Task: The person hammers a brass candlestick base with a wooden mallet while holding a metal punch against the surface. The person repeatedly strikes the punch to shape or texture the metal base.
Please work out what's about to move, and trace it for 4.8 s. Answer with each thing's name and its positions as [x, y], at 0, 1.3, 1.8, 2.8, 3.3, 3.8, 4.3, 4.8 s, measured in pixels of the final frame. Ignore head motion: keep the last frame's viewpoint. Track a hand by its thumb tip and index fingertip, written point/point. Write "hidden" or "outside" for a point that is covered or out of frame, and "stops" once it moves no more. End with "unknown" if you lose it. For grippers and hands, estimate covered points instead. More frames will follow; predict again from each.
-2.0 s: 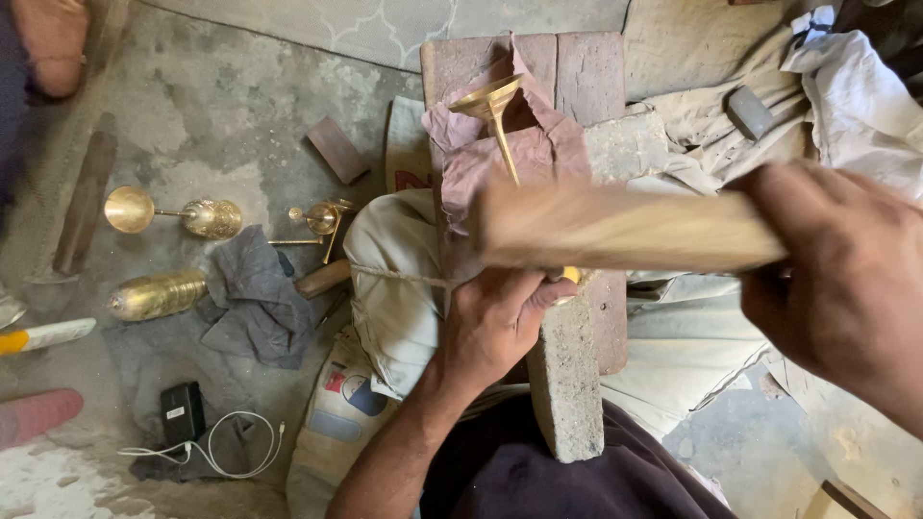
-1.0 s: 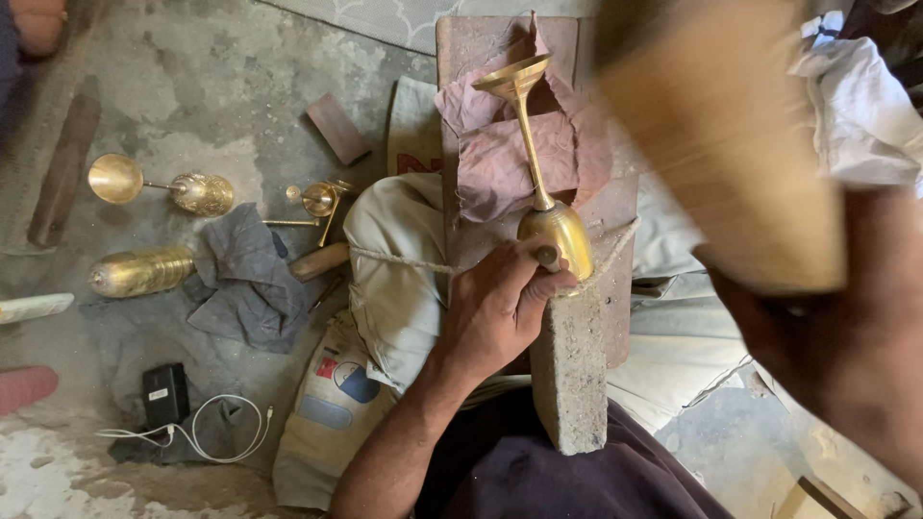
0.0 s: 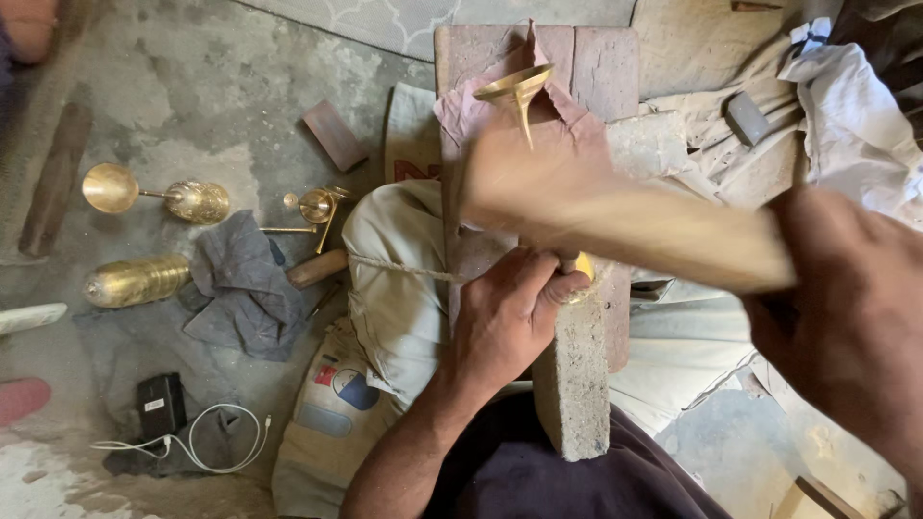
wooden bar mallet: [656, 231] [748, 286] outside [759, 343] [836, 333] [847, 343] [787, 297] [795, 203]
metal punch: [567, 264] [512, 197] [591, 202] [667, 304] [666, 264] [680, 282] [663, 275] [599, 230]
left hand: [581, 283]/[570, 267] [539, 223]/[522, 204] [602, 233]/[582, 201] [638, 275]/[666, 287] [632, 260]/[668, 249] [633, 254]/[670, 257] [640, 247]/[689, 249] [591, 248]/[607, 209]
right hand: [752, 285]/[769, 227] [695, 323]/[702, 333] [810, 250]/[850, 228] [737, 331]/[785, 334] [739, 344]/[779, 358] [754, 344]/[793, 355] [784, 306]/[823, 306] [847, 261]/[862, 232]

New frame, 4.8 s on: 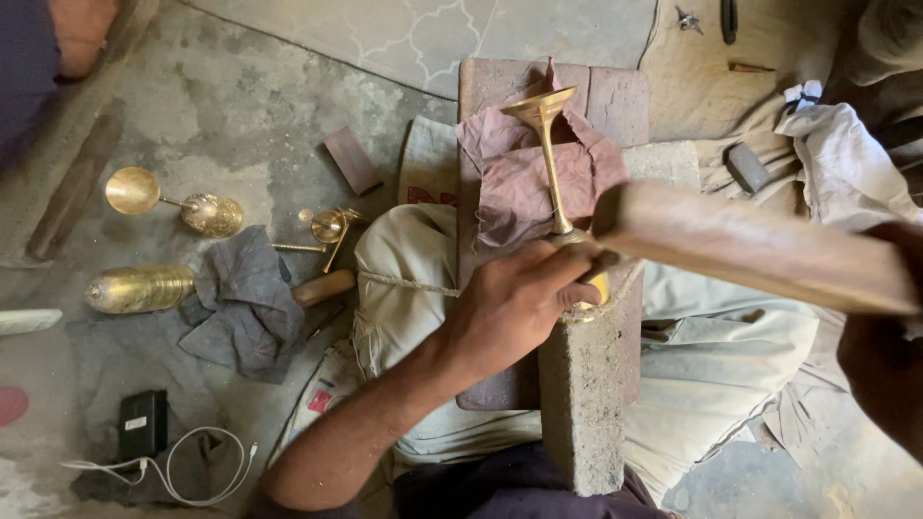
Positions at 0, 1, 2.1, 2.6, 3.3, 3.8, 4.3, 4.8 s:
wooden bar mallet: [772, 252] [856, 212] [769, 275] [858, 327] [885, 344] [873, 459] [732, 360] [683, 441]
metal punch: [594, 268] [590, 267] [605, 290] [597, 286] [646, 319] [639, 370] [475, 372] [517, 313]
left hand: [587, 286]/[602, 248] [599, 296]/[602, 254] [598, 319]/[601, 278] [598, 318]/[595, 281] [600, 302]/[648, 299] [601, 320]/[623, 334] [520, 337]/[513, 343] [532, 327]/[517, 309]
right hand: [824, 306]/[834, 279] [832, 304]/[849, 282] [825, 309]/[845, 292] [829, 326]/[850, 314] [814, 336]/[841, 329] [802, 381]/[869, 385] [712, 408]/[748, 390] [545, 283]/[584, 243]

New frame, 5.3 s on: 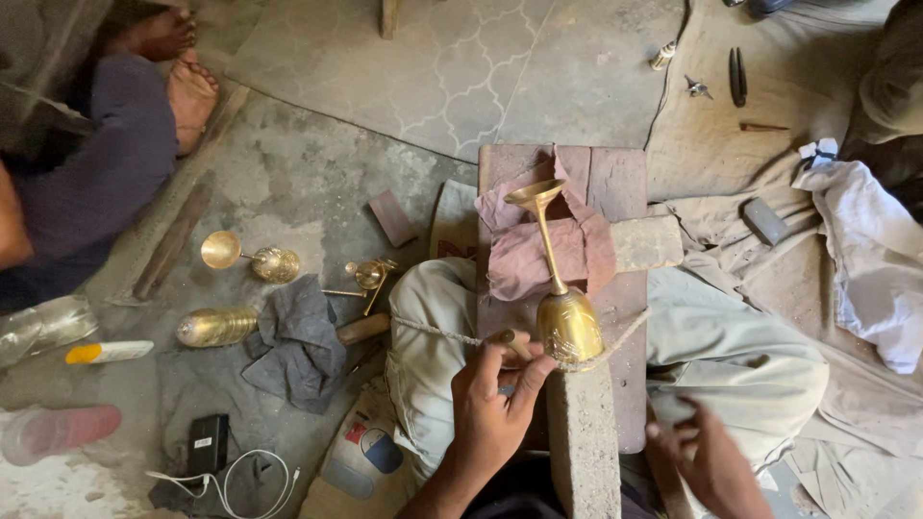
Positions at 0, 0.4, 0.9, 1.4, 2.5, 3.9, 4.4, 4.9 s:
wooden bar mallet: [669, 476] [655, 435] [779, 249] [706, 283] [670, 274] [746, 228] [722, 199] [685, 296]
metal punch: [516, 346] [590, 310] [592, 320] [594, 316] [593, 325] [581, 306] [589, 307] hidden
left hand: [547, 359]/[530, 339] [605, 332]/[594, 298] [603, 345]/[591, 322] [604, 342]/[596, 314] [604, 352]/[598, 325] [596, 323]/[581, 305] [606, 326]/[592, 309] [607, 335]/[601, 306]
right hand: [664, 411]/[677, 392] [655, 460]/[674, 434] [742, 354]/[754, 317] [750, 334]/[765, 305] [762, 354]/[745, 327] [730, 353]/[780, 321] [739, 310]/[724, 266] [725, 307]/[726, 285]

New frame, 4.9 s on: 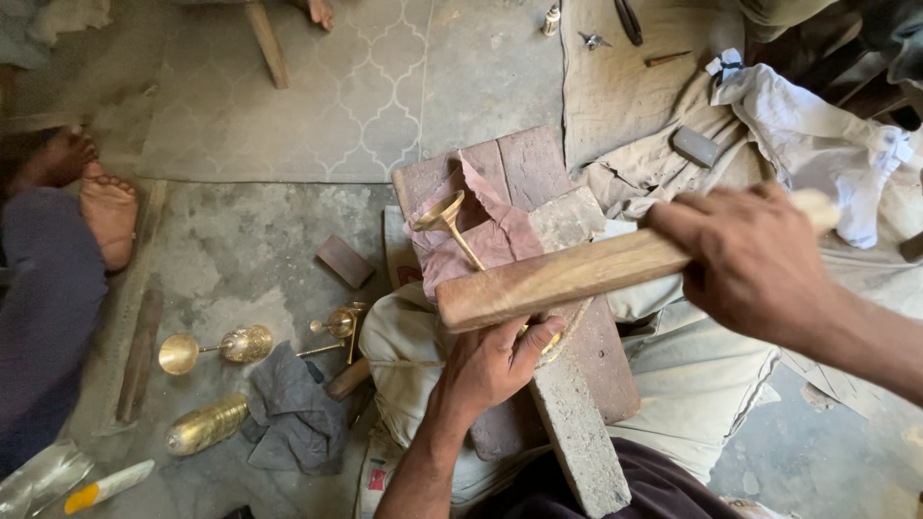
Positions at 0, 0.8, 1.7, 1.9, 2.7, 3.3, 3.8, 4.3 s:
wooden bar mallet: [627, 261] [617, 271] [760, 133] [681, 188] [629, 286] [524, 264] [458, 268] [666, 205]
metal punch: hidden hidden [540, 318] [540, 319] [476, 330] [430, 337] [444, 381] [520, 326]
left hand: [559, 325]/[548, 297] [556, 331]/[550, 305] [558, 335]/[549, 311] [558, 338]/[550, 310] [559, 343]/[553, 314] [453, 342]/[441, 322] [473, 382]/[454, 363] [551, 330]/[533, 308]
right hand: [672, 258]/[665, 236] [670, 269]/[654, 241] [663, 274]/[655, 252] [664, 272]/[664, 251] [684, 285]/[671, 261] [577, 327]/[590, 280] [503, 336]/[530, 280] [679, 331]/[710, 255]

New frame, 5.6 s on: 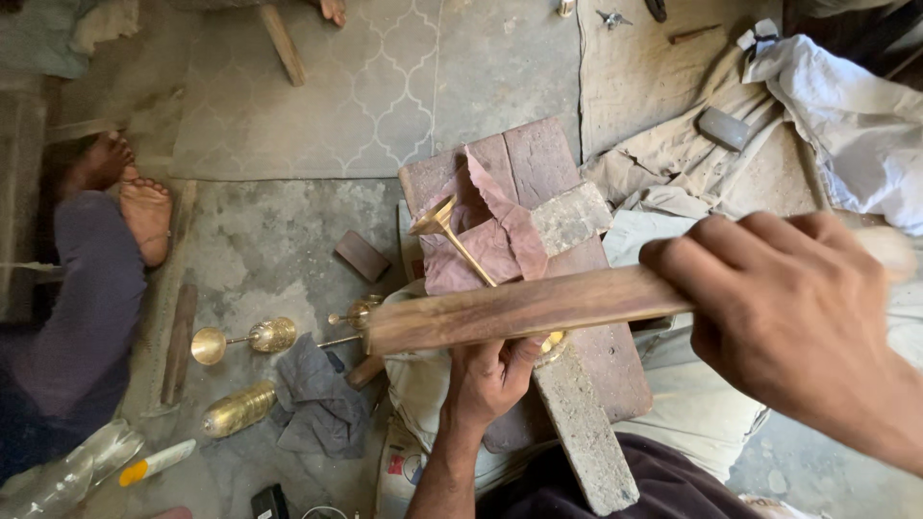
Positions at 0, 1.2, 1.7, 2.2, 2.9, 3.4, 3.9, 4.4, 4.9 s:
wooden bar mallet: [620, 294] [567, 295] [563, 308] [627, 170] [539, 279] [546, 258] [583, 248] [582, 283] [595, 233]
metal punch: hidden hidden hidden [503, 314] [517, 326] [514, 323] [515, 331] [529, 335] [533, 334]
left hand: [544, 332]/[537, 307] [540, 341]/[531, 319] [536, 346]/[524, 316] [524, 320]/[517, 305] [544, 332]/[532, 322] [542, 333]/[530, 308] [543, 337]/[534, 328] [554, 342]/[542, 326] [558, 344]/[544, 323]
right hand: [703, 298]/[675, 263] [657, 299]/[654, 254] [672, 300]/[658, 259] [684, 305]/[722, 257] [664, 286]/[646, 259] [673, 259]/[657, 255] [674, 306]/[685, 252] [668, 288]/[654, 257] [685, 303]/[661, 264]

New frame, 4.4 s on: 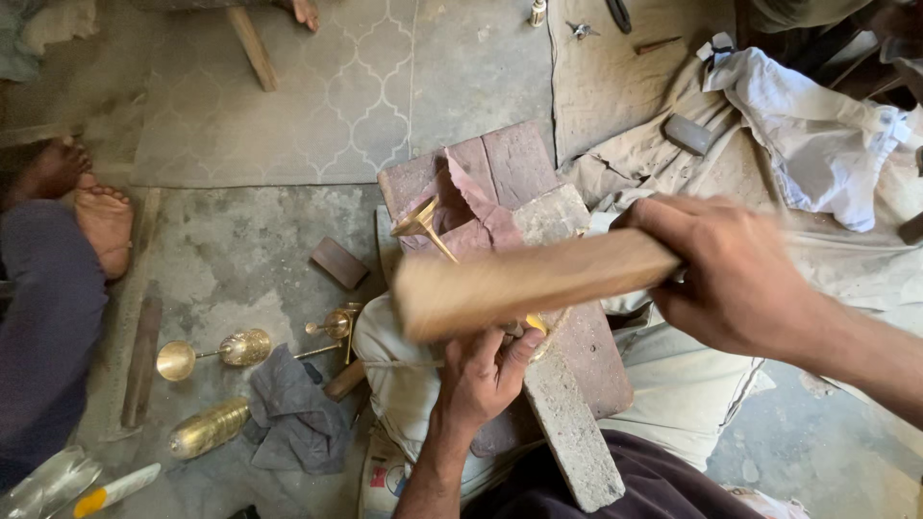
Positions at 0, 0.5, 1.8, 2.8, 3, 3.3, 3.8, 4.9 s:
wooden bar mallet: [562, 277] [572, 229] [606, 228] [742, 237] [661, 156] [516, 283] [542, 290] [552, 320]
metal punch: [512, 332] [516, 330] [520, 332] [468, 319] [469, 322] [480, 323] hidden hidden
left hand: [537, 337]/[524, 322] [541, 339]/[527, 318] [540, 347]/[532, 331] [493, 337]/[474, 315] [493, 336]/[473, 313] [498, 331]/[476, 312] [494, 331]/[476, 319] [493, 338]/[482, 344]
right hand: [643, 277]/[629, 248] [659, 291]/[636, 255] [665, 287]/[647, 250] [707, 338]/[737, 266] [661, 317]/[690, 257] [633, 286]/[604, 226] [652, 291]/[617, 245] [626, 311]/[590, 280]

